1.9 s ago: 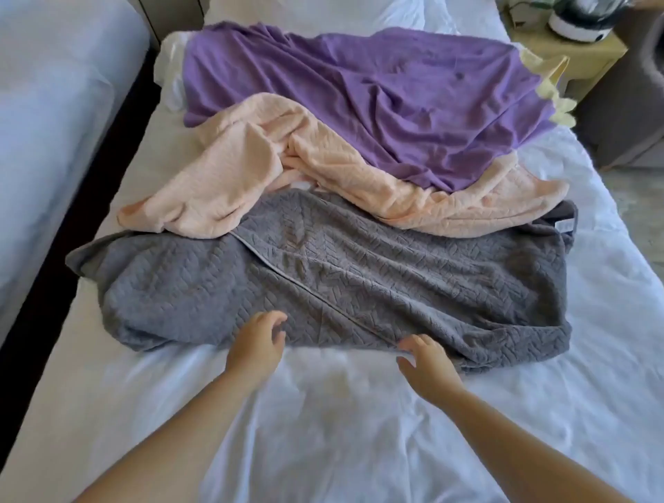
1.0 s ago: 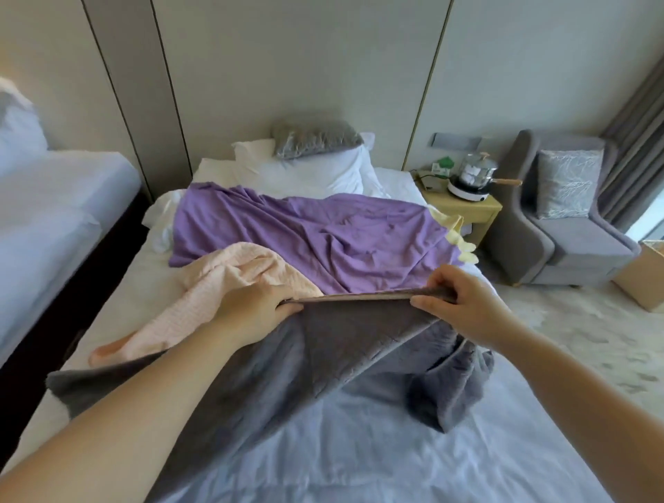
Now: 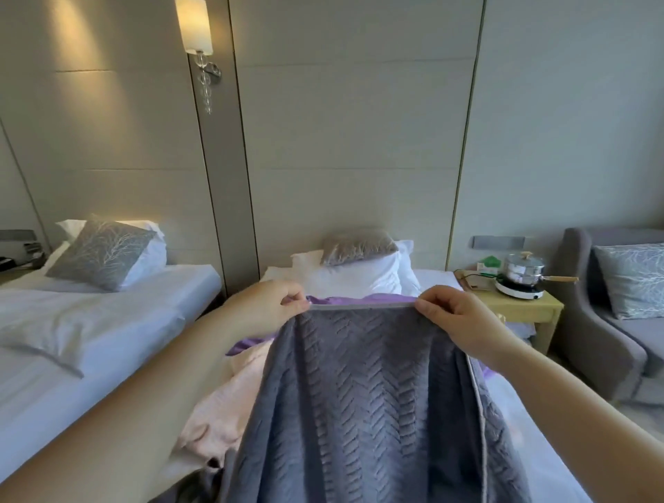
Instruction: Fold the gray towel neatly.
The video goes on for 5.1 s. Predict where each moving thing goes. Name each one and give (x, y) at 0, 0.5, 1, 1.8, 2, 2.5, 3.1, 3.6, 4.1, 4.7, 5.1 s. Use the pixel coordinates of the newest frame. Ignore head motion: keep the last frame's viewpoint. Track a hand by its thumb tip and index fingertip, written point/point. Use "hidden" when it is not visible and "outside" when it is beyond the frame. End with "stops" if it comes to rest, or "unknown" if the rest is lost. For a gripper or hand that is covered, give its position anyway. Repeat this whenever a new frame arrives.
gray herringbone towel: (363, 410) (312, 471) (289, 451) (311, 407) (308, 414) (295, 415) (323, 421) (314, 422) (317, 399) (297, 389) (290, 393)
left hand: (308, 299)/(300, 313) (288, 352)/(269, 353) (256, 303)/(233, 298) (296, 196)/(272, 201) (295, 199)/(273, 205) (265, 201)/(245, 207) (322, 276)/(332, 283) (354, 277)/(345, 283) (321, 253)/(312, 259) (321, 213)/(312, 223) (309, 214)/(300, 224)
right hand: (417, 302)/(416, 313) (308, 329)/(295, 329) (292, 334)/(289, 335) (328, 362)/(325, 356) (320, 376)/(323, 367) (310, 378)/(319, 368) (343, 297)/(337, 305) (378, 348)/(369, 337) (418, 321)/(421, 313) (381, 346)/(376, 348) (352, 352)/(366, 358)

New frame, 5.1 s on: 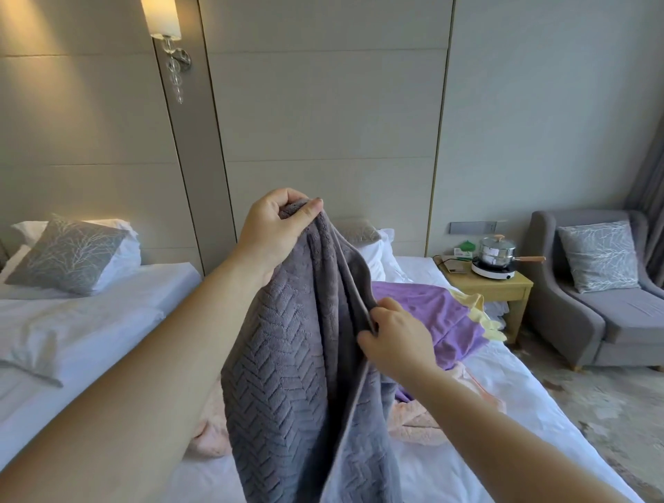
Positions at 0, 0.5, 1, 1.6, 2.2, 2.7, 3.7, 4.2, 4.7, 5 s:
gray herringbone towel: (309, 373) (350, 389) (373, 398) (351, 392) (373, 381) (380, 387) (380, 407) (370, 392) (348, 381) (346, 378)
left hand: (321, 197)/(313, 208) (344, 286)/(335, 253) (392, 287)/(396, 290) (368, 247)/(363, 248) (324, 309)/(323, 303) (377, 296)/(378, 299) (392, 291)/(373, 295) (385, 279)/(380, 265) (353, 229)/(353, 215) (293, 229)/(314, 230)
right hand: (363, 331)/(377, 335) (399, 276)/(382, 275) (429, 308)/(449, 329) (373, 350)/(386, 352) (415, 258)/(413, 268) (432, 306)/(423, 309) (403, 296)/(402, 289) (395, 292)/(392, 284) (382, 329)/(385, 332) (394, 292)/(387, 283)

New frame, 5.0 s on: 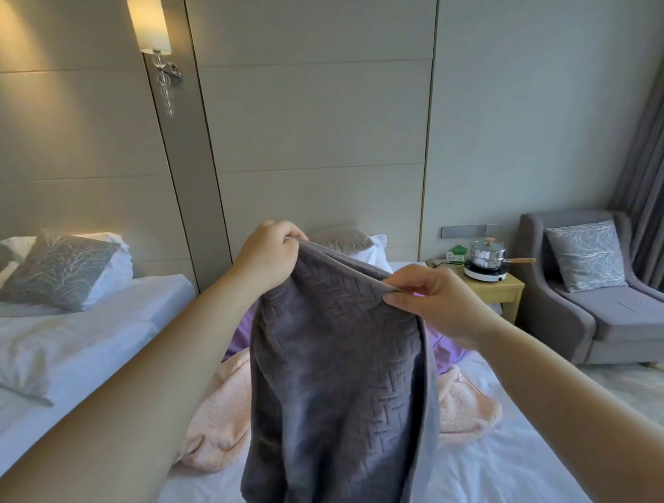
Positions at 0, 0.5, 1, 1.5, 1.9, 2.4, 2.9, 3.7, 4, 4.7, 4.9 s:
gray herringbone towel: (340, 384) (364, 406) (348, 368) (361, 371) (373, 385) (382, 402) (365, 375) (370, 440) (365, 455) (350, 308) (346, 288)
left hand: (284, 238)/(305, 239) (399, 317)/(392, 296) (337, 197)/(339, 196) (286, 202)/(289, 201) (284, 229)/(275, 227) (372, 282)/(374, 283) (323, 244)/(319, 240) (274, 273)/(278, 276) (264, 297)/(267, 304) (274, 197)/(282, 193) (257, 175)/(267, 169)
right hand: (384, 298)/(377, 289) (385, 286)/(390, 274) (415, 334)/(412, 330) (438, 329)/(430, 323) (439, 312)/(429, 301) (414, 331)/(417, 315) (447, 267)/(445, 247) (441, 288)/(442, 296) (446, 308)/(446, 309) (413, 198)/(406, 192) (421, 183)/(413, 173)

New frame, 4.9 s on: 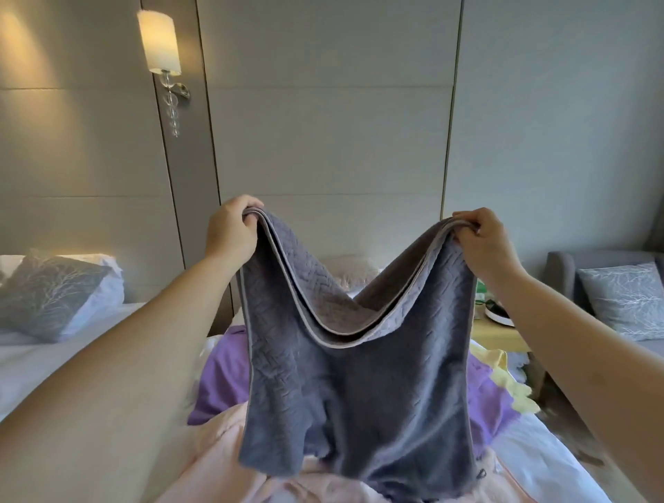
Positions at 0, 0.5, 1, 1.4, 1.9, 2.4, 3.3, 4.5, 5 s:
gray herringbone towel: (358, 373) outside outside outside outside outside outside outside outside
left hand: (244, 211)/(259, 203) outside/(166, 494) outside unknown
right hand: (465, 229)/(453, 215) outside outside unknown

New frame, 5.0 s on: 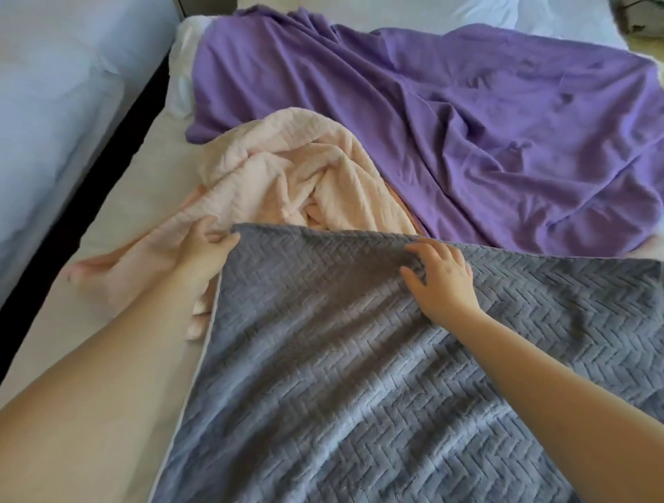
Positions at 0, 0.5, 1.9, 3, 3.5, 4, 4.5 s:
gray herringbone towel: (399, 379) (363, 353) outside outside outside outside outside
left hand: (238, 233)/(218, 218) (227, 206)/(225, 207) outside outside outside outside outside
right hand: (405, 266)/(409, 244) (377, 212)/(379, 214) outside outside outside outside outside

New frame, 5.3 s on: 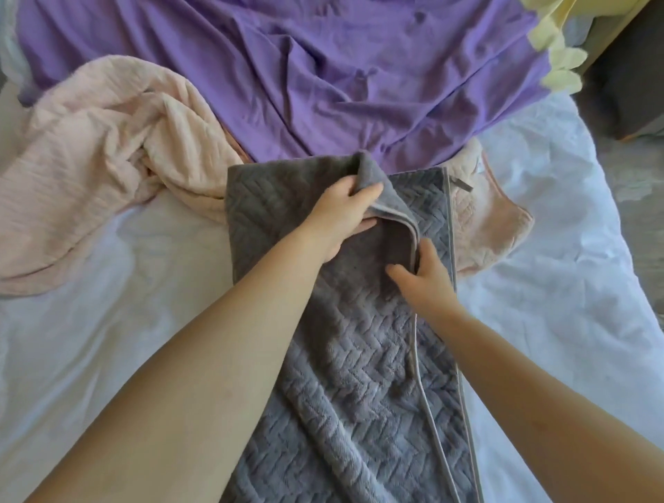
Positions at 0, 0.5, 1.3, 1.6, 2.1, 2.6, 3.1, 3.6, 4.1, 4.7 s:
gray herringbone towel: (348, 332) (343, 316) (355, 274) (349, 292) (354, 329) (349, 408) (348, 444) outside outside (353, 369)
left hand: (381, 184)/(384, 182) (276, 174)/(264, 173) (280, 108)/(266, 109) (327, 193)/(328, 168) (338, 345)/(342, 307) (302, 502)/(300, 445) outside outside outside (233, 364)/(229, 364)
right hand: (389, 262)/(399, 252) (419, 183)/(425, 177) (463, 134)/(465, 125) (398, 182)/(409, 148) (377, 330)/(388, 289) (400, 493)/(410, 434) outside outside outside (465, 385)/(465, 383)

